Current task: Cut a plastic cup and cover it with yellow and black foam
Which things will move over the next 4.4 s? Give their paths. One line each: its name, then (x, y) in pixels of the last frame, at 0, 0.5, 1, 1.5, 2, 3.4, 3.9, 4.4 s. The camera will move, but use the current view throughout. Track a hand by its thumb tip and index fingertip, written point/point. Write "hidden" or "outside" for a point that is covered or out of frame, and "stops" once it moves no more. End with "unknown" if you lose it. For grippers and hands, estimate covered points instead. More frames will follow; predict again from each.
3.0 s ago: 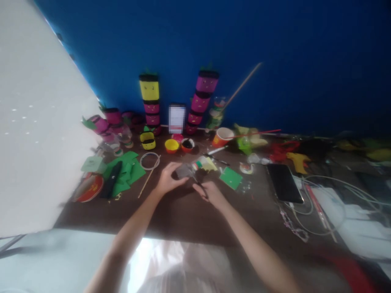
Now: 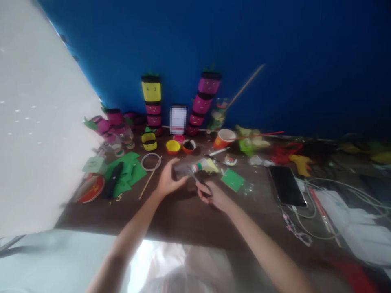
clear cut plastic bottle top: (186, 169) (184, 170) (186, 169) (187, 171) (187, 169) (186, 161) stops
black-handled scissors: (199, 181) (198, 179) (203, 179) (201, 182) (201, 182) (231, 190) (229, 189) (216, 187)
left hand: (186, 177)/(178, 159) (181, 169)/(177, 162) (186, 169)/(181, 162) (189, 172)/(183, 164) (187, 173)/(181, 163) (191, 167)/(193, 140) (187, 168)/(191, 138) (187, 164)/(193, 139)
right hand: (195, 182)/(201, 196) (197, 178)/(201, 191) (201, 172)/(202, 193) (201, 176)/(200, 197) (199, 182)/(201, 198) (233, 187)/(233, 202) (230, 188)/(226, 201) (211, 188)/(211, 197)

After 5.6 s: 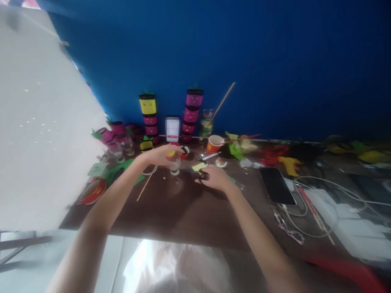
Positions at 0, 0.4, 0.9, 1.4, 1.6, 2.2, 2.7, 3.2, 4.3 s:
black-handled scissors: (199, 175) (199, 173) (195, 169) (194, 169) (193, 169) (191, 168) (185, 171) stops
left hand: (172, 163)/(185, 153) (172, 163)/(182, 158) (171, 164)/(178, 161) (167, 164)/(175, 159) (166, 164)/(174, 158) (168, 166)/(177, 162) stops
right hand: (196, 180)/(204, 178) (199, 180)/(205, 175) (201, 175)/(205, 170) (196, 175)/(201, 169) (195, 175)/(200, 168) (194, 172)/(198, 163) (187, 177)/(193, 169) (183, 180)/(191, 174) (184, 180)/(193, 174)

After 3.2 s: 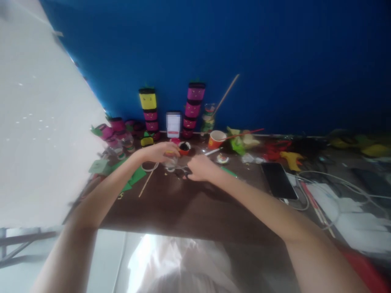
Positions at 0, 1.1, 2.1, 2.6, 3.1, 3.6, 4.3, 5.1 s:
left hand: (173, 160)/(180, 158) (174, 159)/(182, 158) (172, 161)/(179, 159) (173, 160)/(177, 157) (170, 160)/(176, 158) (171, 161)/(178, 157) (175, 158)/(179, 153) (176, 158)/(173, 162)

